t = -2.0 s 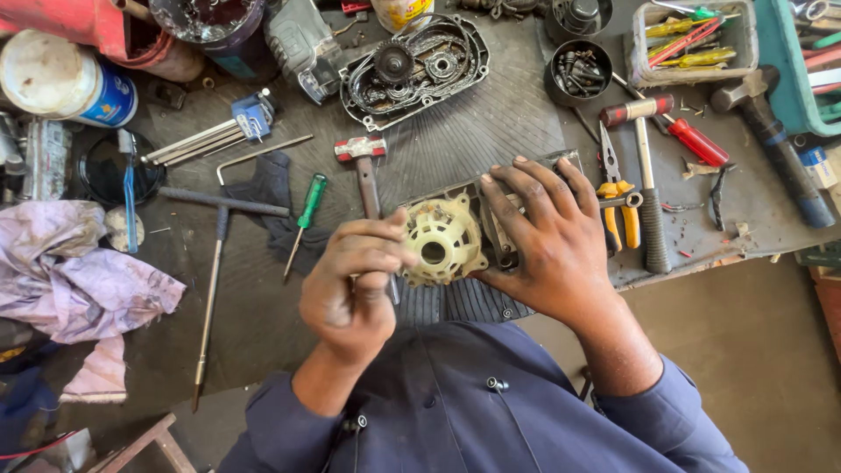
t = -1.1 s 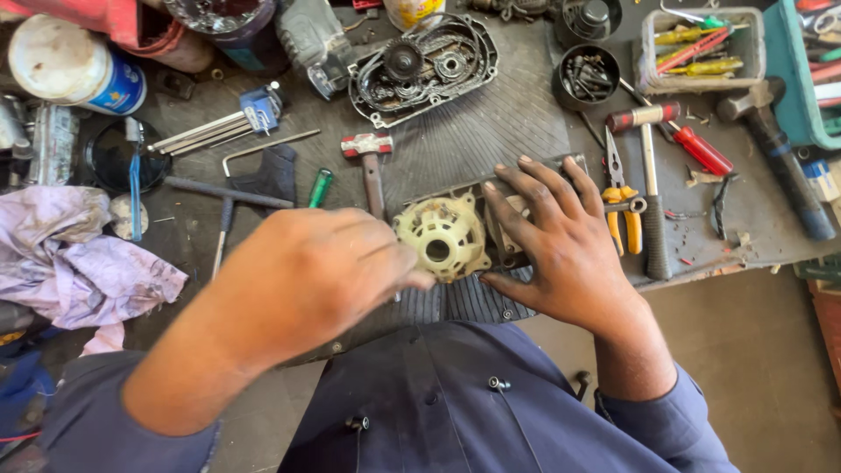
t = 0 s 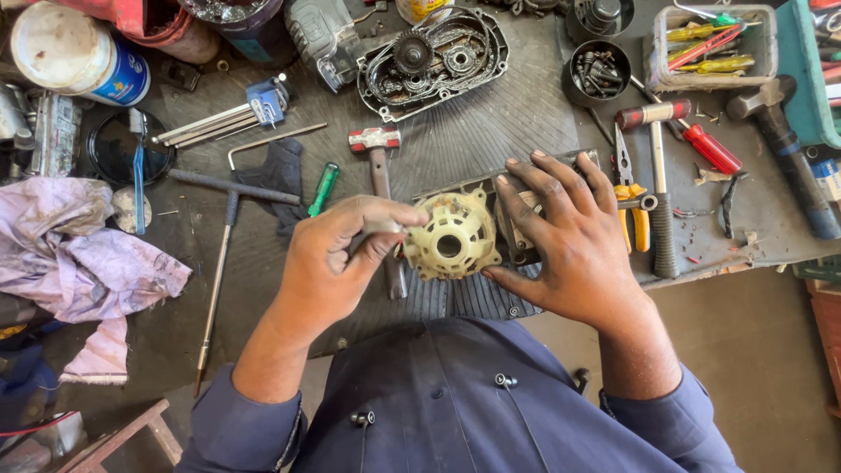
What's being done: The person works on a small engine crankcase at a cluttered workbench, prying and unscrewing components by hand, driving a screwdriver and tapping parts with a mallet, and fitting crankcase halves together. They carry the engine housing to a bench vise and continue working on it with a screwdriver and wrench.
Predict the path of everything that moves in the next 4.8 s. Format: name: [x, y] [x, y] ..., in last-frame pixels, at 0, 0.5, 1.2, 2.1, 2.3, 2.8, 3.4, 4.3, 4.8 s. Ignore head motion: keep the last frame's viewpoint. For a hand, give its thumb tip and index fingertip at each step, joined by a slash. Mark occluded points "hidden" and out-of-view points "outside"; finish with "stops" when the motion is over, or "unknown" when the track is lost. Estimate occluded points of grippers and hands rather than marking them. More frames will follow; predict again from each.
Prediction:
grey metal motor housing with cream plastic end cap: [495, 226] [493, 232] [521, 227] stops
silver L-shaped hex key: [385, 227] [375, 227] [375, 235] [392, 255] [372, 239] [374, 218] [380, 223] [357, 252] [375, 229]
left hand: [398, 227]/[408, 212] [394, 228]/[412, 206] [385, 230]/[392, 206] [394, 237]/[380, 208] [390, 248]/[406, 227] [396, 239]/[397, 225] [391, 233]/[382, 217] [394, 231]/[387, 211] [389, 230]/[394, 207]
right hand: [488, 270]/[501, 181] [479, 284]/[500, 183] [413, 275]/[407, 223] [370, 260]/[364, 237] [384, 257]/[361, 238] [389, 248]/[364, 229] [377, 252]/[361, 223] [374, 257]/[373, 234] [398, 235]/[385, 219]

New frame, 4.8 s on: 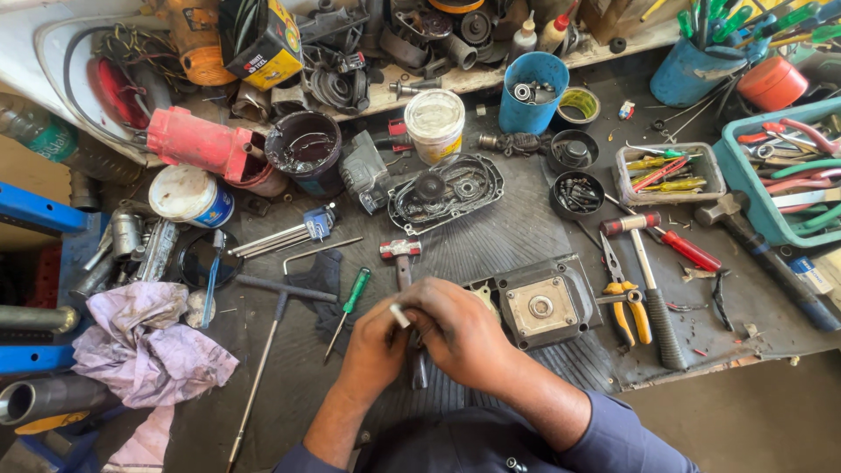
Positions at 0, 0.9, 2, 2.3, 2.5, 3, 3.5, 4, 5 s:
silver L-shaped hex key: [399, 315] [411, 269] [412, 302] [412, 331] [390, 335] [398, 317] [395, 336] [445, 284] [462, 272]
left hand: [411, 320]/[415, 300] [409, 315]/[416, 299] [414, 319]/[417, 302] [415, 324]/[417, 306] [414, 321]/[408, 304] [419, 320]/[416, 311] [417, 322]/[413, 303] [414, 317]/[420, 301] [394, 296]/[399, 290]
right hand: [417, 318]/[407, 304] [424, 297]/[421, 286] [409, 330]/[401, 309] [412, 330]/[390, 301] [406, 335]/[398, 307] [409, 334]/[396, 310] [410, 332]/[400, 312] [442, 304]/[421, 289] [443, 294]/[426, 278]

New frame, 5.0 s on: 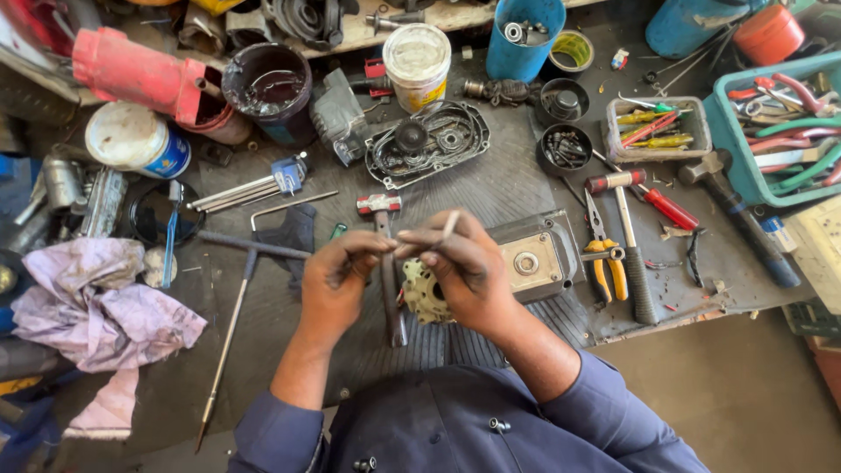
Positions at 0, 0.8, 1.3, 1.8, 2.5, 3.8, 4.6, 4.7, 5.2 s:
grey metal motor housing with cream plastic end cap: [506, 263] [506, 263] [495, 272] [496, 280] [487, 280] [479, 271] [485, 276] stops
silver L-shaped hex key: [447, 229] [632, 133] [600, 126] stops
green-handled screwdriver: [336, 234] [336, 234] [336, 234] [336, 234] [336, 234] [336, 234] [309, 264] [310, 267] [308, 275]
left hand: [374, 254]/[380, 247] [447, 321]/[422, 260] [470, 326]/[443, 238] [475, 318]/[462, 251] [458, 347]/[423, 240] [443, 321]/[409, 256] [317, 299]/[304, 287] [310, 303]/[301, 292] [302, 296]/[299, 289]
right hand: [428, 252]/[410, 234] [598, 128]/[606, 125] [558, 199]/[568, 143] [506, 315]/[483, 229] [504, 328]/[480, 221] [476, 307]/[448, 240] [478, 318]/[459, 255] [486, 316]/[480, 261] [583, 305]/[599, 283]

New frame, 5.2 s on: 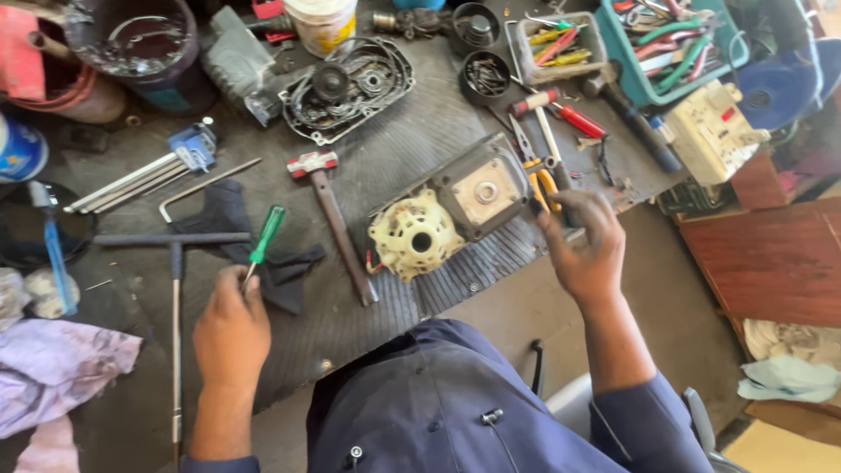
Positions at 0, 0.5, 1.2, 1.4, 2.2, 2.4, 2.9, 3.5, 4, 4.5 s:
T-handle socket wrench: [176, 286] [176, 286] [176, 286] [176, 286] [179, 289] [214, 274] [634, 224] [625, 151] [617, 122] [585, 117]
green-handled screwdriver: [258, 255] [282, 268] stops
left hand: [255, 280]/[248, 274] [299, 294]/[288, 283] [355, 308]/[350, 302] [257, 340]/[236, 332] [192, 363]/[179, 377] [202, 385]/[183, 396] [546, 310]/[562, 279] [441, 283]/[368, 220] [447, 274]/[373, 218] [462, 270]/[380, 211]
right hand: [542, 218]/[552, 195] [557, 109]/[565, 94] [553, 98]/[556, 85] [563, 100]/[565, 75] [594, 135]/[603, 110] [602, 150]/[616, 116] [644, 241]/[612, 212] [703, 149]/[643, 141] [679, 121]/[613, 114] [658, 109]/[597, 109]

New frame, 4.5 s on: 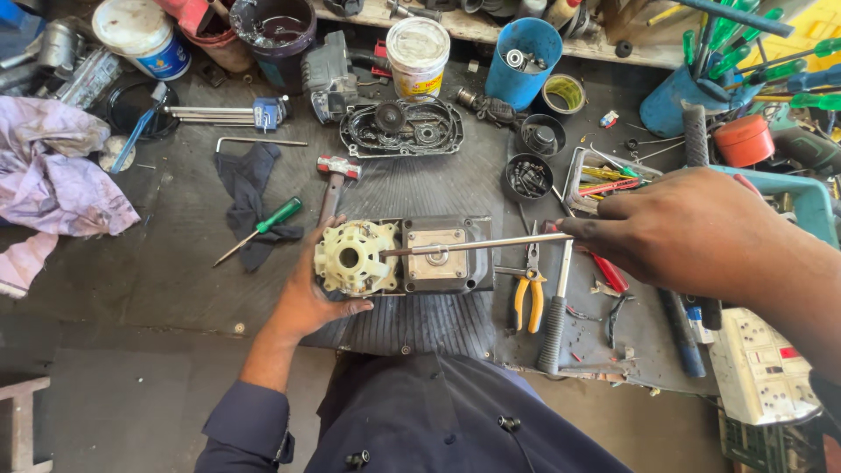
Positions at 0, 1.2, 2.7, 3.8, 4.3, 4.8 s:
grey metal motor housing with cream plastic end cap: [402, 255] [402, 259] [404, 255] [398, 269] [419, 299] [397, 282]
T-handle socket wrench: [562, 236] [556, 234] [510, 334] [167, 211] stops
left hand: [377, 308]/[336, 214] [373, 308]/[332, 221] [432, 355]/[409, 343] [290, 288]/[300, 286] [364, 329]/[367, 301] [352, 297]/[354, 252]
right hand: [618, 256]/[561, 227] [591, 247]/[549, 215] [528, 339]/[522, 319] [444, 282]/[464, 263] [467, 331]/[521, 307] [389, 341]/[449, 266]

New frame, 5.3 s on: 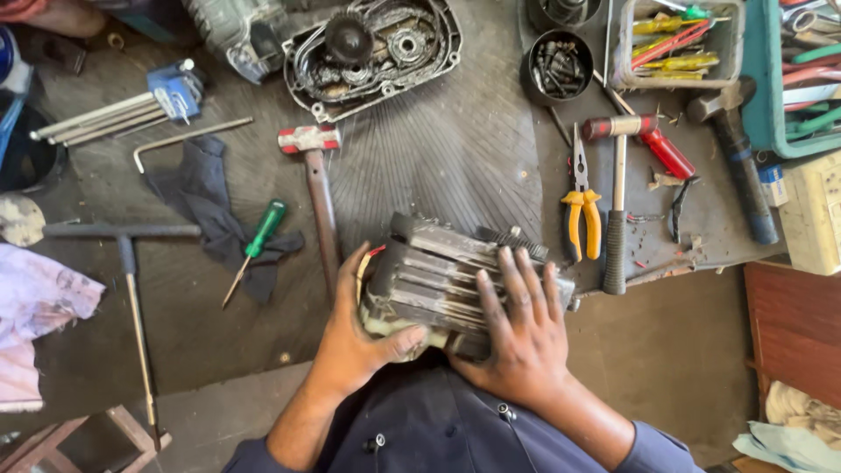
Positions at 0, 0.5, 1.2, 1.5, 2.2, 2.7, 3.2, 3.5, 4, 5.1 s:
grey metal motor housing with cream plastic end cap: [453, 289] [453, 273] [475, 239] [490, 220] [455, 285] [451, 273] [451, 268] [452, 268] [456, 277] [459, 241]
left hand: [418, 335]/[366, 248] [388, 319]/[357, 268] [413, 266]/[447, 223] [430, 234]/[483, 182] [408, 346]/[417, 291] [416, 328]/[356, 258] [420, 324]/[357, 257] [419, 326]/[358, 259] [419, 319]/[357, 264] [432, 295]/[362, 237]
right hand: [450, 348]/[482, 271] [451, 335]/[488, 250] [474, 280]/[507, 188] [468, 265]/[525, 167] [464, 357]/[486, 295] [436, 347]/[443, 271] [436, 334]/[441, 265] [427, 332]/[438, 271] [432, 328]/[422, 299] [435, 294]/[431, 261]

